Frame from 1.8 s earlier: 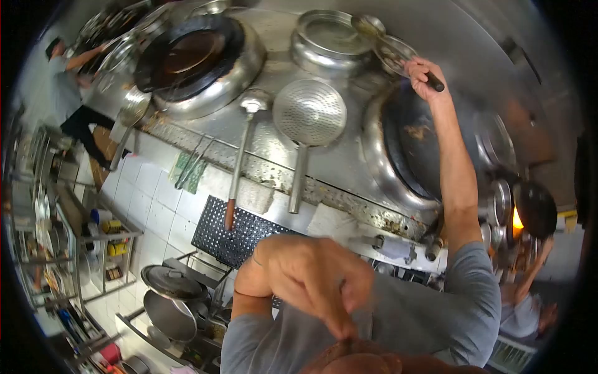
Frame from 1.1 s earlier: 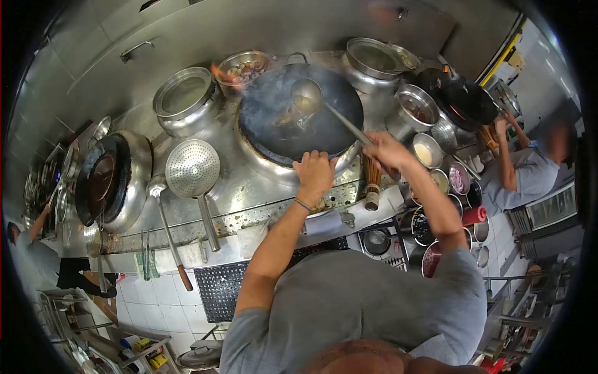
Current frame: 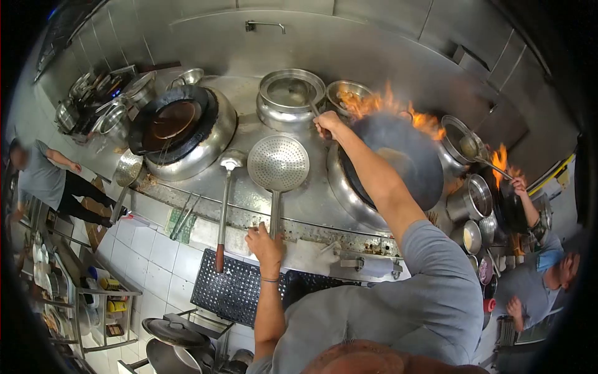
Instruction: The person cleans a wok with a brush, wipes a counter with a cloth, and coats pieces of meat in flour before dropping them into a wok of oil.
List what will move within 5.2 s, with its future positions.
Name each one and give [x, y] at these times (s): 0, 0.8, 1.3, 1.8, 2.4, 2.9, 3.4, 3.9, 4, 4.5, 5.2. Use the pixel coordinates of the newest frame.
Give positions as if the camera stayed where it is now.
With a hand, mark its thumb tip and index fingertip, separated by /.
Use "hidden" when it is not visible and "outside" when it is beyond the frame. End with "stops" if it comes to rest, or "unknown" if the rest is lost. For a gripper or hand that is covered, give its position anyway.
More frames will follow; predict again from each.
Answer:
long steel ladle with dark handle: [310, 103] [420, 142] [415, 192] [389, 195] [380, 200] [383, 196] [415, 205] [440, 235] [441, 234] hidden hidden
bamboo wok brush: [434, 220] [434, 220] [436, 236] [455, 209] [400, 169] [432, 176] [470, 203] [473, 233] [469, 222] [397, 191] hidden
large perforated steel skimmer: [278, 172] [293, 179] stops
left hand: [278, 235]/[265, 223] [302, 237]/[298, 226] [422, 196]/[426, 207] [383, 206]/[394, 209] [374, 207]/[383, 212] [347, 230]/[350, 218] [396, 238]/[397, 222] [428, 265]/[429, 252] [431, 271]/[430, 264] [338, 301]/[336, 296] [286, 358]/[285, 357]
right hand: [316, 117]/[319, 118] [444, 147]/[441, 150] [428, 236]/[429, 235] [450, 229]/[449, 220] [416, 187]/[421, 170] [433, 195]/[438, 180] [462, 231]/[469, 225] [466, 249]/[465, 246] [465, 242]/[463, 239] [415, 195]/[413, 188] [357, 187]/[358, 184]

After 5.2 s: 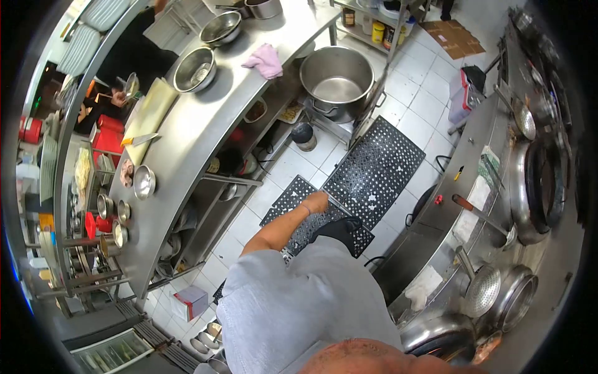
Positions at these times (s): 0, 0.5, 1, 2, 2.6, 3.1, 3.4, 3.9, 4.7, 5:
bamboo wok brush: hidden hidden [439, 365] [437, 365] [440, 360] [438, 366] [435, 365] outside outside outside
left hand: [324, 205]/[322, 203] [320, 226]/[320, 224] [315, 240]/[312, 238] [312, 237]/[310, 234] [317, 237]/[315, 233] [321, 234]/[318, 232] [315, 234]/[314, 232] [329, 236]/[328, 234] [412, 227]/[408, 229] [472, 268]/[480, 264]
right hand: [448, 341]/[447, 341] [446, 342]/[445, 341] [435, 366]/[434, 363] [425, 372]/[426, 373] [428, 368]/[429, 370] [429, 372]/[428, 373] [428, 369]/[431, 366] outside outside outside

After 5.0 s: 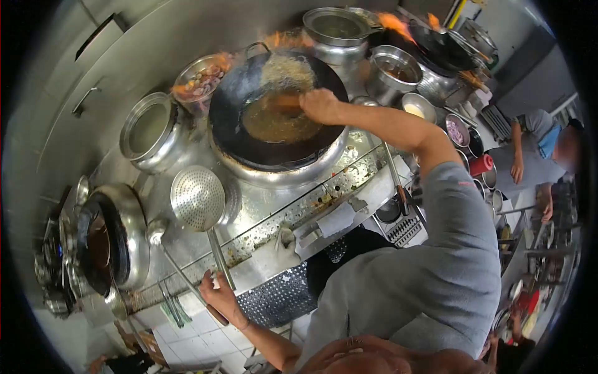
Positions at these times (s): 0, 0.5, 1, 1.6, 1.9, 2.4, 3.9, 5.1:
bamboo wok brush: [288, 102] [289, 85] [252, 117] [319, 112] [281, 114] [263, 106] [284, 88] [290, 80]
large perforated steel skimmer: [201, 207] [201, 215] [201, 212] [201, 212] [201, 212] [201, 212] [199, 213] [203, 227]
left hand: [219, 280]/[209, 276] [252, 268]/[239, 263] [274, 207]/[267, 194] [322, 158]/[313, 165] [328, 158]/[322, 168] [329, 155]/[323, 164] [239, 249]/[223, 242] [259, 272]/[245, 268]
right hand: [312, 108]/[315, 105] [309, 98]/[311, 93] [272, 132]/[277, 128] [322, 118]/[323, 113] [307, 112]/[304, 107] [276, 127]/[273, 118] [299, 103]/[303, 96] [308, 96]/[310, 90]

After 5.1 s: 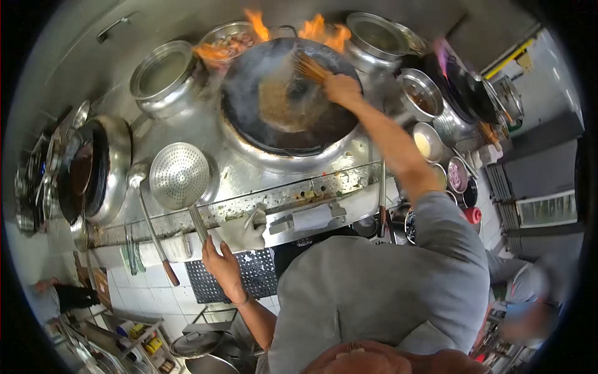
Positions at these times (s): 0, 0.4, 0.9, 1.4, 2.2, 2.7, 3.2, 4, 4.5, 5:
black two-handled wok: [292, 95] [292, 95] [291, 95] [290, 95] [292, 95] [295, 103] [281, 85] [265, 79] [289, 97] [291, 94]
bamboo wok brush: [313, 70] [319, 129] [309, 68] [293, 34] [372, 163] [357, 172] [357, 166] [373, 173] [356, 91] [327, 52]
left hand: [222, 244]/[210, 236] [246, 231]/[242, 222] [325, 145]/[316, 147] [324, 148]/[314, 153] [320, 157]/[313, 155] [308, 180]/[299, 177] [288, 162]/[272, 170] [287, 132]/[277, 148] [322, 156]/[317, 157] [327, 148]/[318, 153]
right hand: [326, 91]/[330, 86] [350, 132]/[349, 125] [320, 88]/[321, 84] [299, 37]/[306, 22] [364, 185]/[373, 173] [355, 196]/[369, 182] [355, 197]/[370, 182] [376, 189]/[373, 186] [360, 124]/[355, 119] [313, 77]/[324, 70]

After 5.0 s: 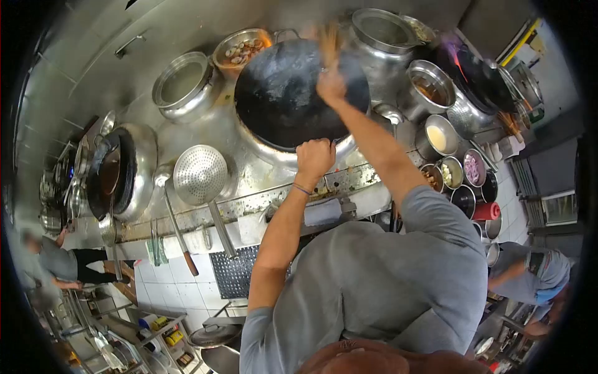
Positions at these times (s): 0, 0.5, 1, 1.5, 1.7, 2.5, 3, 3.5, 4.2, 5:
black two-handled wok: [301, 94] [302, 94] [300, 95] [300, 94] [300, 94] [295, 96] [302, 100] [315, 103] [356, 123] [356, 123]
bamboo wok brush: [329, 51] [306, 70] [329, 59] [313, 73] [281, 115] [390, 109] [365, 168] [383, 154] [380, 165] [380, 165]
left hand: [332, 144]/[325, 149] [335, 143]/[328, 148] [333, 146]/[326, 150] [324, 142]/[316, 148] [324, 141]/[316, 148] [319, 143]/[312, 150] [324, 144]/[316, 149] [329, 140]/[315, 142] [372, 244]/[373, 243] [361, 203]/[365, 201]
right hand: [318, 77]/[328, 69] [306, 92]/[311, 83] [336, 88]/[340, 83] [321, 88]/[325, 85] [308, 122]/[306, 114] [387, 137]/[393, 134] [376, 186]/[380, 182] [383, 184]/[384, 181] [389, 231]/[399, 218] [383, 276]/[403, 262]

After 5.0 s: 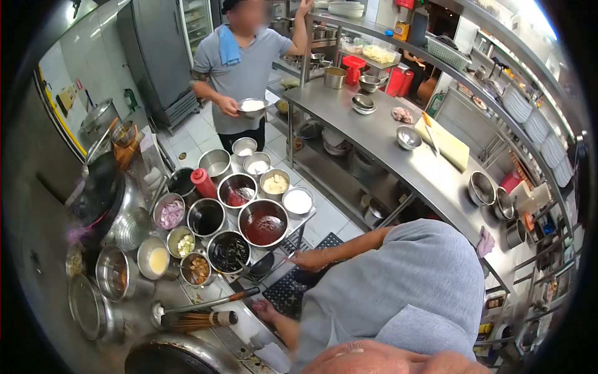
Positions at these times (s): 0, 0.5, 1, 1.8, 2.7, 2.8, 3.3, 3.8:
pink cloth: [485, 242] [485, 242] [485, 242] [488, 237] [454, 211] [447, 199] [431, 148] [429, 188]
left hand: [250, 307]/[247, 305] [248, 303]/[246, 304] [258, 299]/[254, 297] [337, 306]/[333, 310] [421, 181]/[419, 185] [420, 182]/[417, 185] [419, 179]/[417, 183] [417, 167]/[415, 177]
right hand: [306, 267]/[283, 257] [374, 266]/[375, 265] [363, 269]/[363, 264] [481, 231]/[489, 226] [450, 205]/[456, 204] [443, 193]/[448, 191] [424, 142]/[424, 137] [428, 190]/[426, 190]

